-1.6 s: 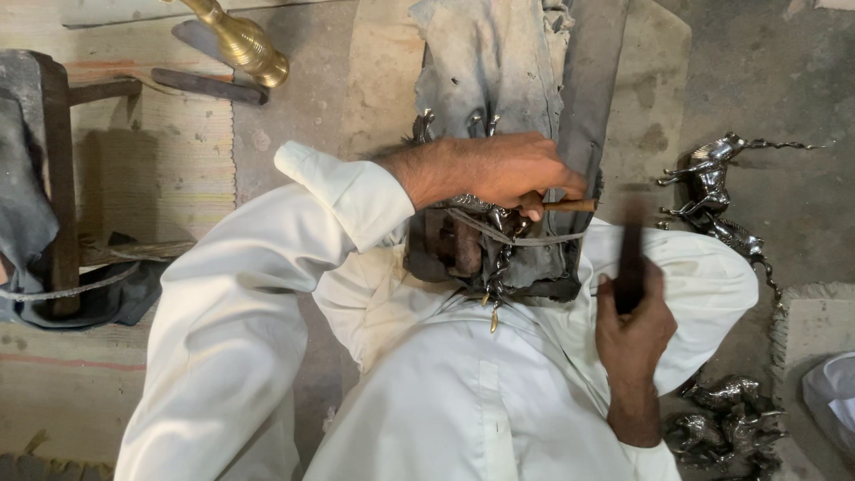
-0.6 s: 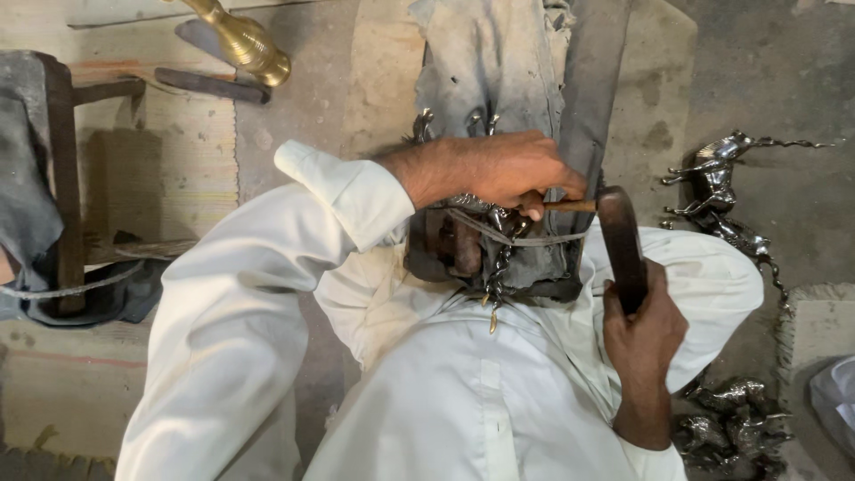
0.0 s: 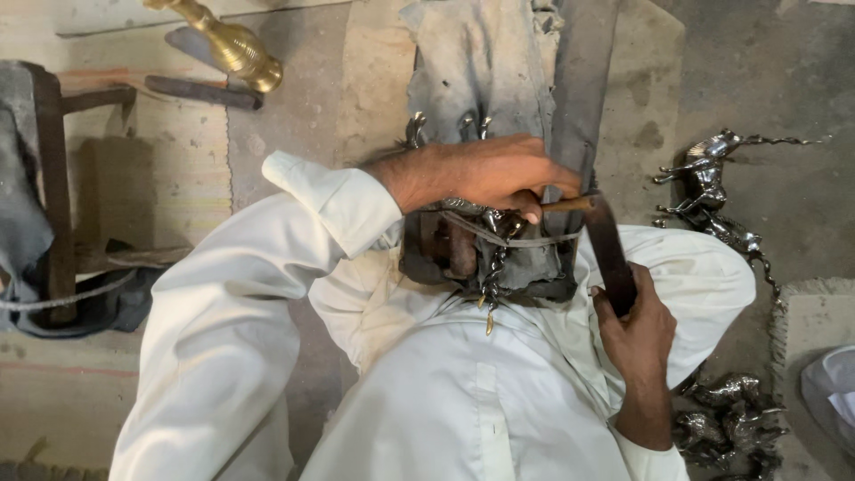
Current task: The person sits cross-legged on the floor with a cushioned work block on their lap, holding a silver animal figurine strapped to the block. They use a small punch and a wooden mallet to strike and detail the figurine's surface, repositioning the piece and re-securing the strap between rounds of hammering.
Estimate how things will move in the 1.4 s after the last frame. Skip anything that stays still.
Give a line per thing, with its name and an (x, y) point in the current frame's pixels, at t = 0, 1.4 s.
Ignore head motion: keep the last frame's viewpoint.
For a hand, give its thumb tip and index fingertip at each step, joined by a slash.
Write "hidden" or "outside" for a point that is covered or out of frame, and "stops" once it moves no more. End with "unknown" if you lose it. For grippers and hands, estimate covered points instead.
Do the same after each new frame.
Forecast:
dark wooden mallet stick: (612, 263) (650, 277)

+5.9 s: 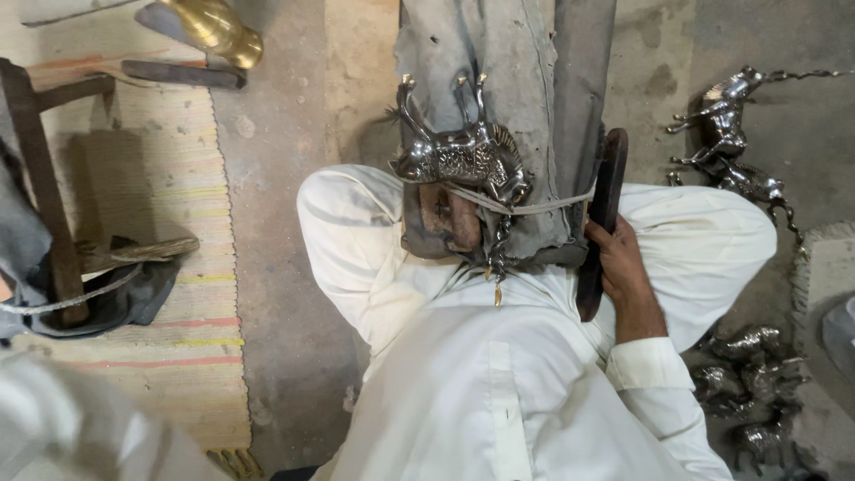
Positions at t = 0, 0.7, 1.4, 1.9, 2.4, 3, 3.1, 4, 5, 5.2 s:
dark wooden mallet stick: (603, 224) (609, 219) (621, 212) (654, 152) (667, 134) (685, 125) (713, 101) (733, 107) (703, 137) (704, 135)
small rusty metal punch: hidden (420, 157) (459, 144) (499, 129) (504, 134) (509, 131) (515, 133) (525, 134) (526, 135) (512, 129)
right hand: (583, 218)/(580, 206) (590, 210)/(588, 198) (601, 204)/(599, 193) (626, 182)/(645, 153) (665, 142)/(656, 102) (684, 139)/(688, 99) (685, 131)/(698, 98) (687, 141)/(712, 106) (708, 146)/(715, 116) (702, 156)/(709, 126)

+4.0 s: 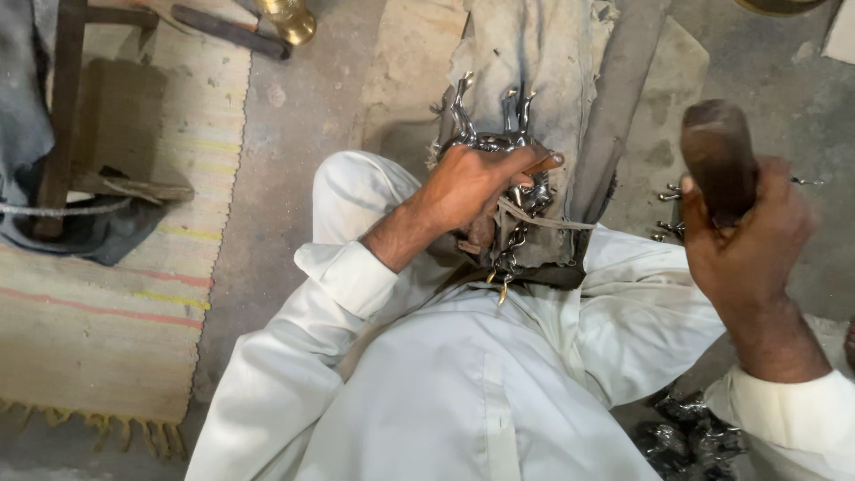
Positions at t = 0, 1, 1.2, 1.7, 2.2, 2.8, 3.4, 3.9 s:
dark wooden mallet stick: (725, 180) (695, 203) (695, 202) (693, 204) (704, 194) (634, 244) (646, 239) (655, 227)
small rusty metal punch: (540, 166) (541, 167) (530, 157) (536, 175) (538, 173) (513, 120) (558, 172) (560, 176)
left hand: (505, 184)/(539, 148) (517, 177)/(544, 150) (518, 176)/(538, 143) (507, 185)/(532, 161) (506, 188)/(535, 157) (516, 150)/(519, 101) (538, 191)/(570, 162) (544, 194)/(569, 166)
right hand: (682, 203)/(709, 176) (698, 212)/(709, 186) (690, 221)/(701, 195) (683, 222)/(694, 187) (686, 218)/(700, 186) (621, 246)/(616, 234) (615, 257)/(638, 242) (653, 250)/(676, 222)

